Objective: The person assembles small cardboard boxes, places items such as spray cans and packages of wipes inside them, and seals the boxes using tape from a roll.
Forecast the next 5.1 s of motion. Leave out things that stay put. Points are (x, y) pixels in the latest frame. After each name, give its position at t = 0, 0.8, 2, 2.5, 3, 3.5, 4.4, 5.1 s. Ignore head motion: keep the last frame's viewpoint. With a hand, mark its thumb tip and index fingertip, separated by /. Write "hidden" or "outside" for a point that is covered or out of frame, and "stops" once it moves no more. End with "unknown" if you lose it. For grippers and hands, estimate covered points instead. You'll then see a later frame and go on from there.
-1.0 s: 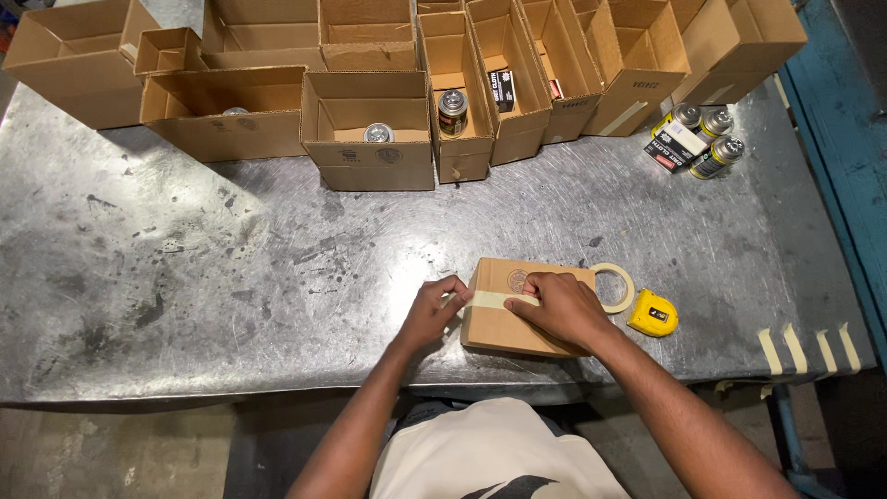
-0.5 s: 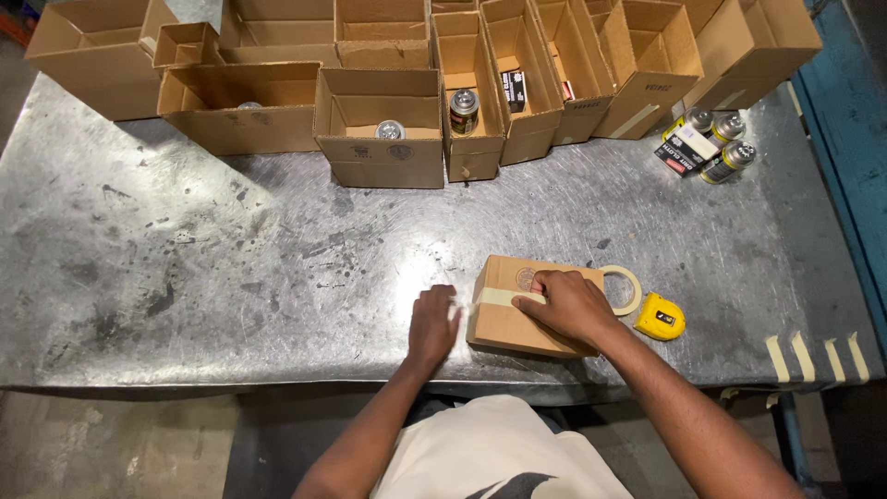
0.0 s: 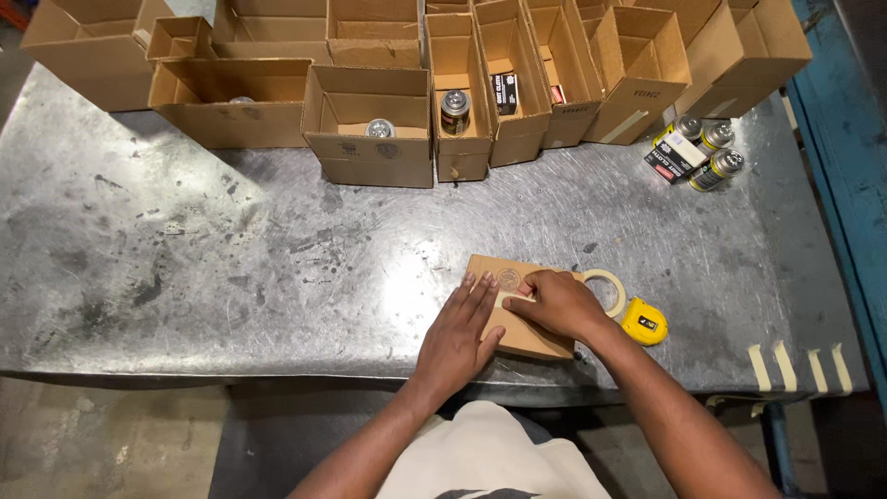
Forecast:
small cardboard box: (518, 306) (525, 304) (516, 301) (513, 301) (511, 303) (513, 288) (523, 279) (525, 277)
black and white grit cloth package: (675, 157) (675, 157) (675, 157) (675, 157) (675, 157) (675, 157) (671, 148) (626, 179)
strip of masking tape: (510, 299) (529, 303) (516, 300) (512, 298) (511, 303) hidden hidden hidden
left hand: (503, 325)/(497, 282) (502, 324)/(499, 281) (479, 307)/(447, 262) (480, 281)/(459, 249) (454, 275)/(460, 268) (447, 282)/(451, 269) (472, 301)/(475, 242) (479, 304)/(474, 243)
right hand: (506, 300)/(524, 307) (576, 312)/(581, 315) (560, 322)/(574, 298) (529, 299)/(580, 288) (572, 282)/(556, 303) (576, 315)/(567, 301) (664, 168)/(684, 144) (636, 189)/(647, 172)

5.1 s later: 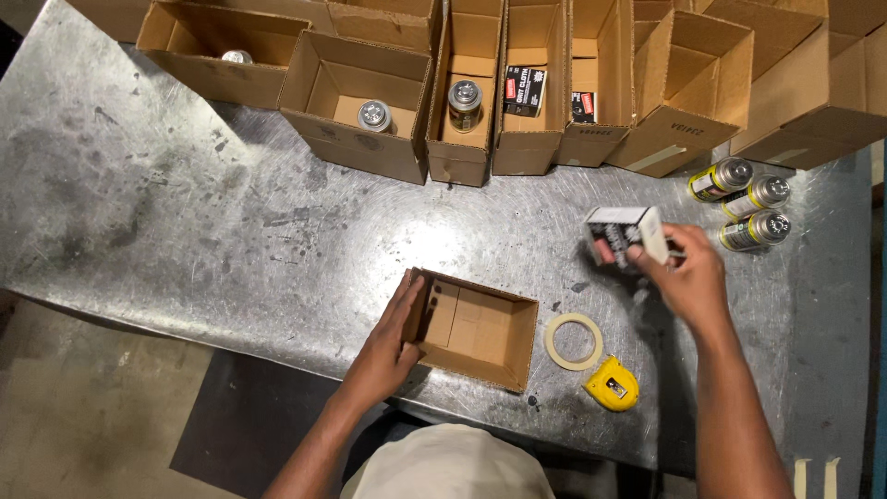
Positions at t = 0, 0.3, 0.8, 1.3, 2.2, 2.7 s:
small cardboard box: (470, 328) (464, 331) (465, 330) (470, 323) (185, 192) (190, 104)
black and white grit cloth package: (624, 237) (476, 335) (452, 328) stops
left hand: (413, 345)/(421, 279) (410, 351)/(418, 274) (407, 351)/(419, 277) (409, 330)/(404, 300) (139, 210)/(135, 193) (143, 113)/(141, 98)
right hand: (634, 249)/(656, 230) (492, 348)/(500, 307) (475, 329)/(467, 316) (514, 363)/(540, 327) (224, 238)/(247, 184) (230, 142)/(254, 112)

